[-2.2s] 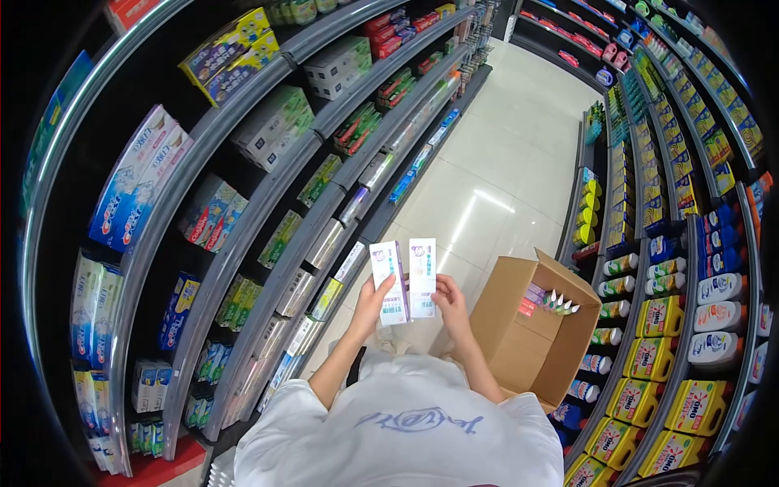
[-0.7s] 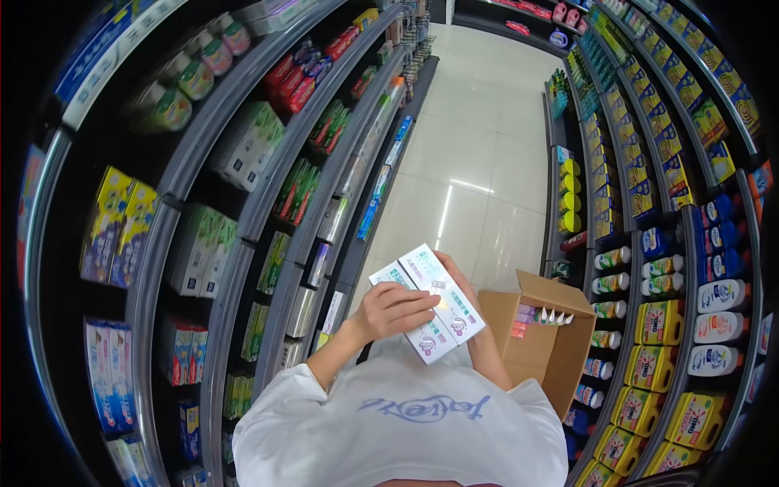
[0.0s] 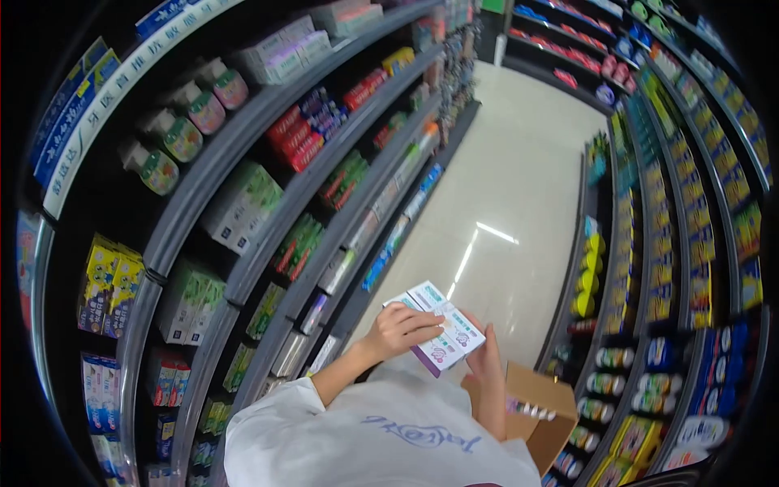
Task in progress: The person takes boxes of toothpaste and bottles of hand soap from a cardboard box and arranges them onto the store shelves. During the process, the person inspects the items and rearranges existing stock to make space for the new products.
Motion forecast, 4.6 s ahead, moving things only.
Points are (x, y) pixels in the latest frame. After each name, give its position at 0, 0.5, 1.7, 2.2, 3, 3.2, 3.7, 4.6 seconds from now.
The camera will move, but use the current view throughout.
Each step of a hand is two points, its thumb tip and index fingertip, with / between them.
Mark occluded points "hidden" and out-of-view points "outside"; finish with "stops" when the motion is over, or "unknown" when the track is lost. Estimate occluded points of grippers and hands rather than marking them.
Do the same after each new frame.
pair of white and purple toothpaste boxes: (436, 326) (464, 223) (411, 131) (347, 14) (283, 16) stops
left hand: (427, 334)/(439, 329) (463, 225)/(471, 218) (394, 143)/(386, 152) (343, 19)/(311, 33) (273, 25)/(252, 34) (271, 27)/(252, 35) (270, 26)/(261, 39) (248, 41)/(240, 47)
right hand: (487, 321)/(458, 312) (488, 229)/(480, 228) (423, 119)/(404, 113) (364, 3)/(355, 2) outside outside outside/(303, 5) outside/(309, 4)

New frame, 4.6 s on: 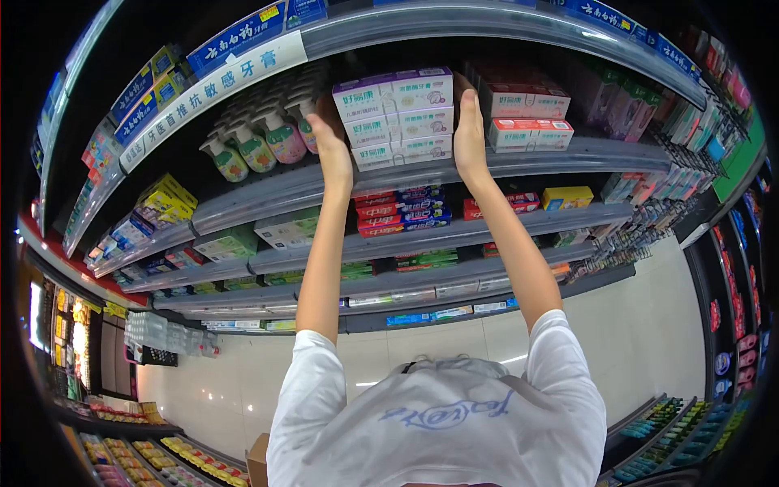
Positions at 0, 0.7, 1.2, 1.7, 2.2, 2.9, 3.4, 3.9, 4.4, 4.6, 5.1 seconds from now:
left hand: (316, 114)/(335, 98) (327, 117)/(349, 108) (325, 193)/(321, 168) (367, 422)/(368, 422) (417, 451)/(413, 449) outside outside (334, 473)/(323, 468) stops
right hand: (468, 93)/(454, 80) (446, 103)/(440, 91) (473, 163)/(480, 138) (469, 345)/(468, 347) (444, 344)/(444, 345) (473, 386)/(477, 388) (375, 460)/(375, 459) (432, 459)/(435, 457) (395, 468)/(397, 468) (398, 470)/(398, 469) (405, 463)/(408, 462)

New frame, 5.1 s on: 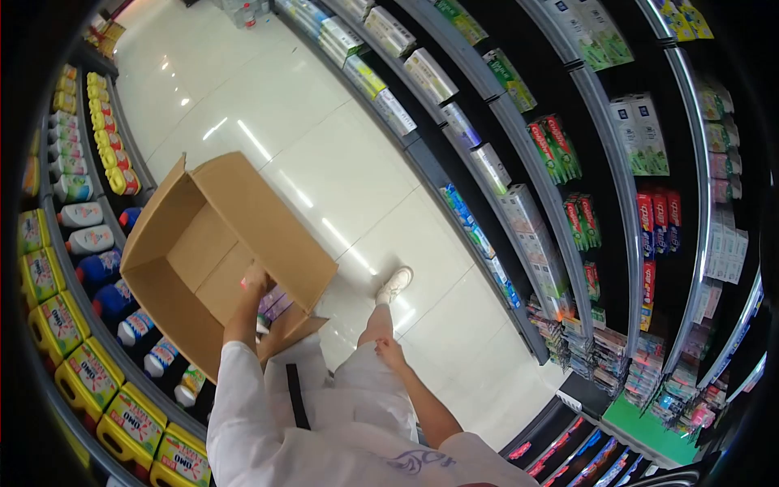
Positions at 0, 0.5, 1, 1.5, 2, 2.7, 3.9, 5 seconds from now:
pair of white and red toothpaste boxes: (258, 284) (246, 280) (300, 282) (454, 363) (533, 381) (592, 375) (719, 316) (718, 314)
left hand: (271, 274)/(266, 259) (240, 269)/(242, 266) (286, 270)/(291, 260) (474, 353)/(468, 329) (549, 373)/(530, 371) (591, 374)/(592, 354) (718, 315)/(730, 297) (716, 316)/(728, 298)
right hand: (377, 341)/(376, 341) (380, 320)/(379, 319) (354, 311)/(341, 303) (523, 358)/(505, 335) (558, 389)/(555, 373) (599, 389)/(602, 381) (712, 334)/(722, 331) (711, 328)/(721, 326)

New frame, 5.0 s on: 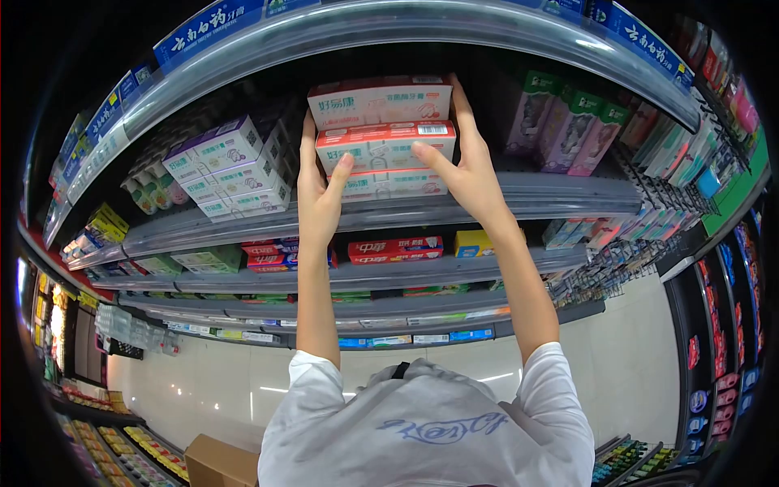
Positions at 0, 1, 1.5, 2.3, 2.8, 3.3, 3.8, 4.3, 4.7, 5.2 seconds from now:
left hand: (353, 154)/(315, 112) (351, 159)/(307, 110) (337, 157)/(307, 121) (322, 144)/(308, 120) (311, 155)/(324, 128) (312, 156)/(326, 130) (337, 148)/(328, 129) (335, 151)/(326, 130) (336, 150)/(337, 135) (337, 150)/(325, 128)
right hand: (418, 150)/(454, 81) (414, 146)/(451, 76) (416, 147)/(453, 82) (439, 131)/(454, 87) (443, 145)/(447, 107) (436, 148)/(444, 112) (441, 136)/(431, 125) (441, 138)/(430, 126) (441, 138)/(430, 123) (442, 139)/(434, 121)

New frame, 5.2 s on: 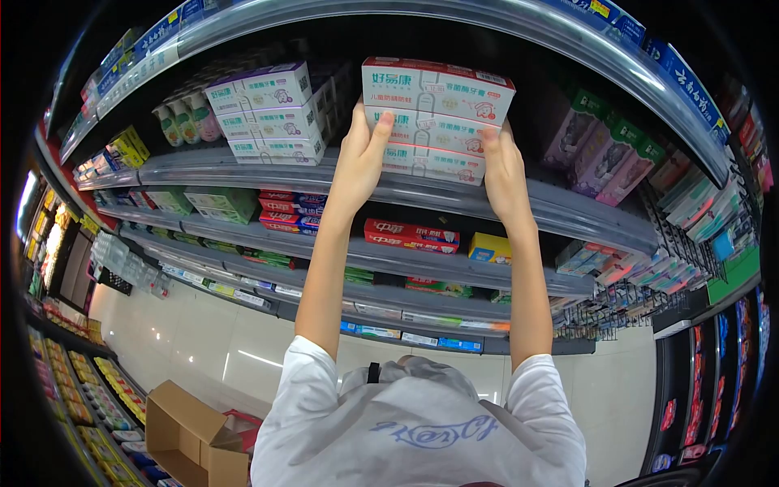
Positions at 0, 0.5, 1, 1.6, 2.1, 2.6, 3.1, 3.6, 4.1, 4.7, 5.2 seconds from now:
left hand: (389, 112)/(378, 92) (375, 105)/(378, 95) (368, 117)/(360, 92) (371, 169)/(344, 119) (353, 231)/(326, 182) (323, 341)/(326, 333) (325, 458)/(327, 457) outside outside/(225, 486) (203, 476)/(204, 474) (218, 455)/(214, 448)
right hand: (492, 127)/(484, 113) (490, 128)/(488, 112) (497, 130)/(505, 102) (506, 137)/(511, 103) (515, 143)/(516, 109) (510, 152)/(516, 126) (423, 344)/(421, 344) (399, 433)/(400, 427) (301, 445)/(306, 441) (259, 465)/(263, 464) (265, 477)/(269, 475)

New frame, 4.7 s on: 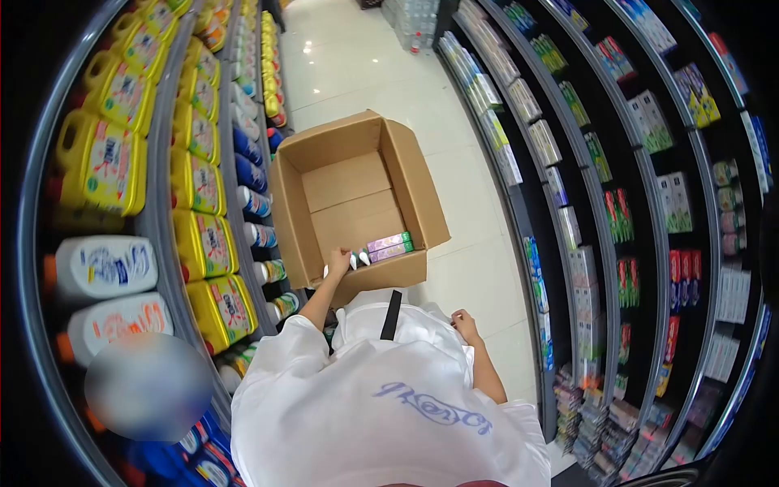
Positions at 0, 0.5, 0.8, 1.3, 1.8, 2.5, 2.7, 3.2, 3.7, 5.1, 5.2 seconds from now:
pair of lilac boxes with green tops: (389, 247) (389, 247) (394, 241) (395, 241) (394, 235) (390, 198) (455, 216) (554, 348) (551, 422) (619, 386) (624, 379)
left hand: (348, 252)/(349, 249) (378, 244)/(376, 230) (381, 257)/(382, 229) (381, 259)/(392, 229) (379, 241)/(383, 225) (385, 208)/(378, 200) (446, 230)/(443, 212) (538, 357)/(546, 330) (541, 428)/(551, 403) (610, 390)/(619, 379) (615, 385)/(623, 371)
right hand: (453, 316)/(452, 315) (457, 335)/(457, 334) (457, 343)/(457, 342) (460, 347)/(462, 348) (462, 348)/(463, 347) (482, 302)/(479, 301) (504, 291)/(498, 286) (545, 365)/(551, 344) (546, 426)/(545, 413) (614, 388)/(615, 386) (617, 382)/(621, 378)

